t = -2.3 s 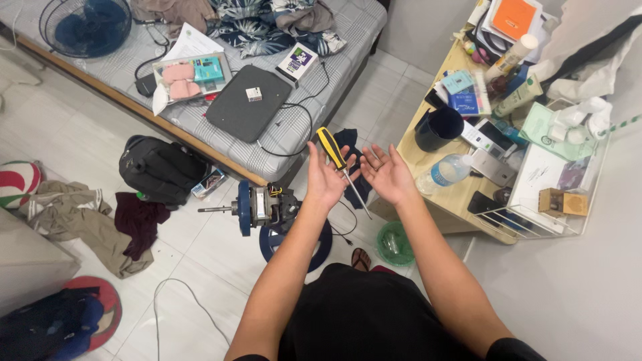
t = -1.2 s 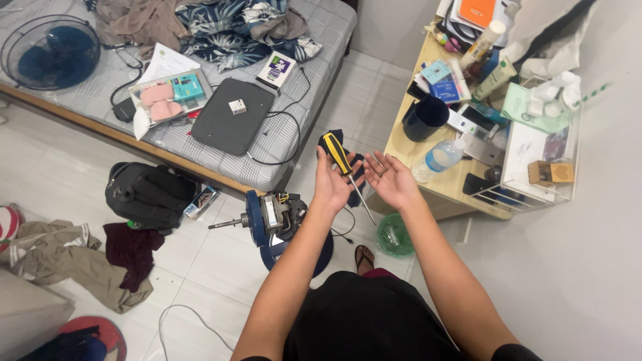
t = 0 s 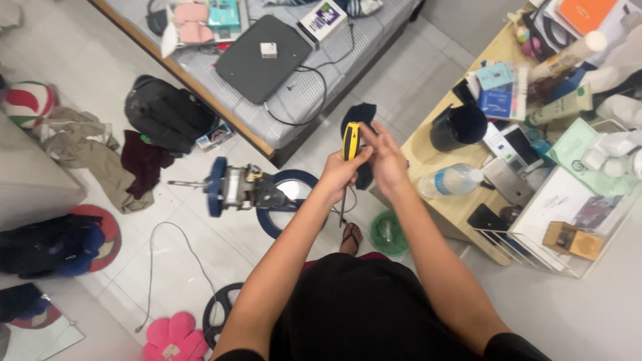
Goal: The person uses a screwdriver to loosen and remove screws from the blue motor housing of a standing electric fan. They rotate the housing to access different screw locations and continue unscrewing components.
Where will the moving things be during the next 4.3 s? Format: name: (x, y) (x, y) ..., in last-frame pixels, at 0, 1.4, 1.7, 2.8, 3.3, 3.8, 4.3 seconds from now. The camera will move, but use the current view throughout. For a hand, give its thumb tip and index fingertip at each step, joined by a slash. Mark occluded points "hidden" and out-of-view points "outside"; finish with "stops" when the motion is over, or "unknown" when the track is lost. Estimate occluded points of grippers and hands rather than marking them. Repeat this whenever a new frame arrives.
yellow and black screwdriver: (350, 148) (151, 246) (120, 206) (288, 216) (355, 240) (347, 255) (273, 259)
blue plastic motor cover: (458, 127) (457, 77) (370, 74) (337, 210) (360, 187) (353, 191) (328, 216)
left hand: (369, 150)/(368, 153) (177, 242)/(178, 224) (150, 203)/(155, 187) (301, 224)/(303, 226) (350, 234)/(353, 213) (351, 242)/(345, 226) (277, 262)/(285, 246)
right hand: (383, 135)/(372, 123) (441, 91)/(457, 87) (368, 116)/(388, 101) (336, 289)/(331, 280) (362, 208)/(348, 208) (348, 204)/(336, 206) (383, 220)/(345, 221)

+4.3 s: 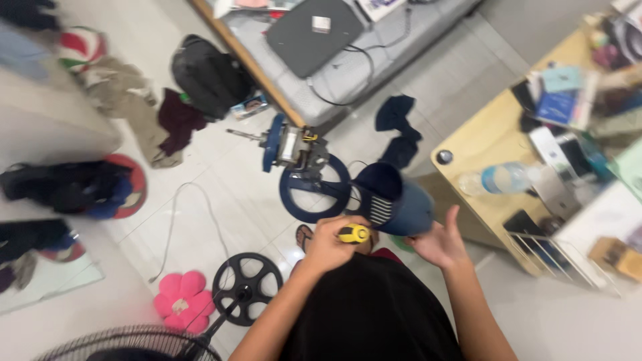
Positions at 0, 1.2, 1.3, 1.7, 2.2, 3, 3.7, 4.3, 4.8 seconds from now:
yellow and black screwdriver: (352, 235) (248, 213) (221, 197) (228, 159) (244, 152) stops
blue plastic motor cover: (394, 201) (360, 192) (358, 184) (352, 171) (329, 160) (317, 153) stops
blue standing fan body: (294, 146) (294, 146) (294, 146) (294, 146) (284, 150) (277, 148) stops
left hand: (355, 238)/(366, 223) (267, 206)/(264, 199) (243, 185)/(237, 183) (250, 152)/(232, 152) (260, 143)/(254, 133) (263, 143)/(263, 140) (270, 149)/(262, 140) (272, 150)/(263, 142) (279, 150)/(266, 143)
right hand: (452, 210)/(407, 208) (390, 193)/(375, 192) (387, 183)/(373, 183) (379, 166)/(364, 172) (355, 157)/(348, 151) (336, 158)/(334, 145) (338, 158)/(334, 146) (333, 161)/(335, 144) (334, 156)/(334, 133)

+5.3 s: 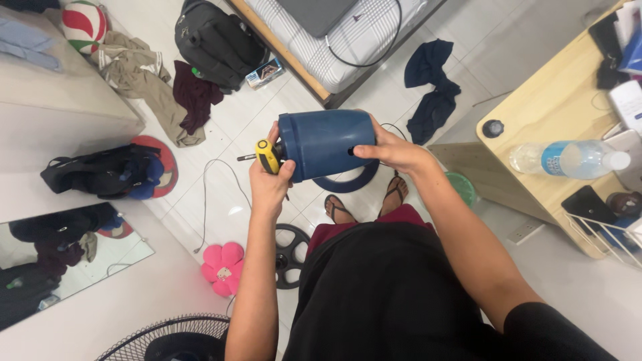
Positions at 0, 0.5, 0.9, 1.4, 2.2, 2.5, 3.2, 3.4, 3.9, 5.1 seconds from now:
blue standing fan body: (287, 146) (299, 138) (309, 133) (306, 129) (305, 134) (303, 132) (295, 130) (295, 131) (294, 132) (292, 144)
left hand: (300, 158)/(278, 129) (312, 176)/(285, 132) (316, 176)/(288, 135) (308, 168)/(289, 144) (307, 165)/(289, 138) (306, 161)/(288, 137) (304, 159)/(282, 134) (305, 159)/(285, 135) (307, 160)/(285, 134) (296, 165)/(271, 131)
right hand: (357, 151)/(351, 114) (360, 161)/(353, 116) (358, 156)/(350, 116) (361, 153)/(360, 120) (358, 162)/(361, 123) (362, 153)/(356, 115) (354, 149)/(353, 113) (355, 150)/(354, 112) (358, 139)/(355, 111) (390, 113)/(356, 111)

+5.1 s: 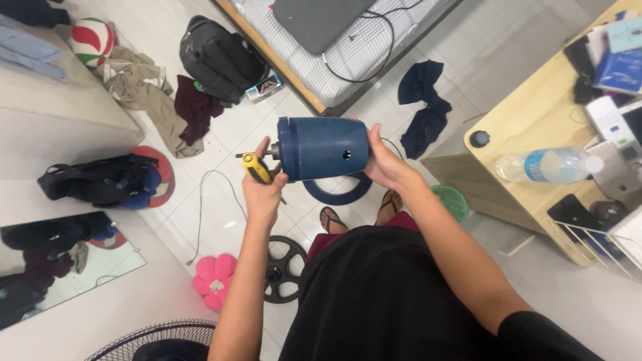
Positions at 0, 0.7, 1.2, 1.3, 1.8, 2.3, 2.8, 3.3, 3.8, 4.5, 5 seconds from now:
yellow and black screwdriver: (259, 170) (262, 188) (252, 187) (255, 178) (264, 176) (266, 175) (265, 176) (264, 173) (321, 178) (256, 166) (367, 114)
blue plastic motor cover: (329, 147) (321, 144) (322, 147) (324, 145) (326, 145) (327, 144) (325, 144) (326, 142) (323, 143) (321, 142) (330, 168)
blue standing fan body: (285, 149) (278, 149) (280, 152) (281, 148) (284, 147) (284, 146) (284, 147) (285, 144) (282, 147) (278, 143) (286, 167)
left hand: (289, 172)/(266, 141) (285, 176)/(277, 163) (268, 172)/(272, 165) (273, 171)/(268, 160) (276, 168)/(281, 160) (276, 168)/(281, 159) (275, 168)/(281, 159) (278, 168)/(280, 160) (352, 187)/(268, 166) (275, 156)/(261, 151) (370, 134)/(382, 131)
right hand: (380, 124)/(348, 123) (359, 114)/(330, 128) (363, 116)/(333, 129) (364, 118)/(333, 129) (364, 124)/(335, 132) (368, 125)/(337, 130) (367, 123)/(338, 130) (366, 120)/(337, 130) (362, 124)/(334, 131) (365, 125)/(338, 130) (374, 152)/(352, 154)

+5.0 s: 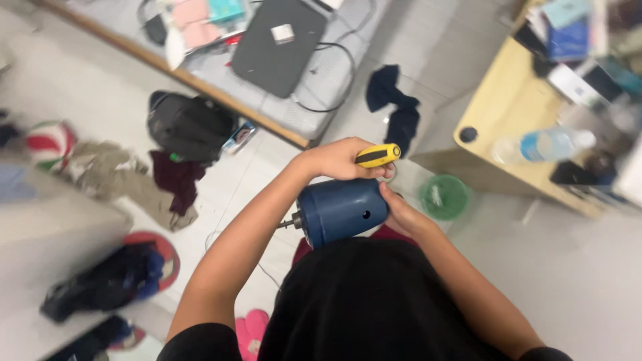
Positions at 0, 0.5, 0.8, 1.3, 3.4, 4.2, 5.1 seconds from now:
yellow and black screwdriver: (375, 156) (364, 154) (353, 146) (362, 135) (391, 151) (398, 148) (398, 147)
blue plastic motor cover: (347, 210) (323, 205) (312, 189) (344, 161) (356, 196) (349, 193) (350, 193)
blue standing fan body: (305, 218) (286, 209) (362, 134) (392, 120) (315, 204) stops
small black knob: hidden hidden hidden hidden (455, 189) (369, 195) (372, 194)
left hand: (383, 176)/(393, 168) (366, 174)/(371, 174) (356, 164)/(364, 162) (372, 154)/(385, 150) (395, 171)/(397, 170) (395, 172)/(391, 171) (392, 169)/(392, 168)
right hand: (385, 182)/(362, 184) (386, 176)/(366, 170) (489, 206)/(481, 188) (502, 97)/(507, 96) (491, 197)/(492, 190) (372, 202)/(369, 193) (396, 174)/(418, 136)

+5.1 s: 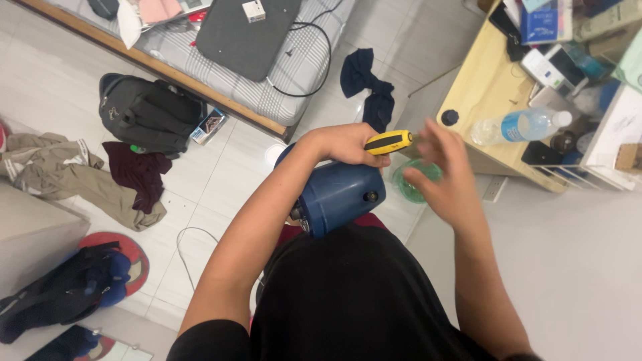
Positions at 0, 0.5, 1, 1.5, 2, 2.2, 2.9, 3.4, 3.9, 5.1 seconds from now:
yellow and black screwdriver: (386, 143) (481, 139) (521, 208) (507, 208) (489, 216) (474, 216) (456, 219) (452, 215) (451, 216) (458, 230)
left hand: (384, 167)/(381, 165) (387, 170)/(384, 155) (385, 186)/(386, 178) (379, 196)/(386, 180) (363, 207)/(382, 194) (363, 208)/(379, 195) (364, 206)/(379, 193) (363, 205)/(379, 193) (364, 205)/(379, 193) (398, 175)/(397, 180)
right hand: (394, 174)/(414, 134) (498, 151)/(520, 127) (559, 225)/(583, 194) (542, 223)/(575, 192) (508, 245)/(532, 200) (490, 266)/(501, 211) (474, 269)/(483, 219) (470, 264)/(479, 210) (474, 264)/(473, 214) (461, 266)/(480, 219)

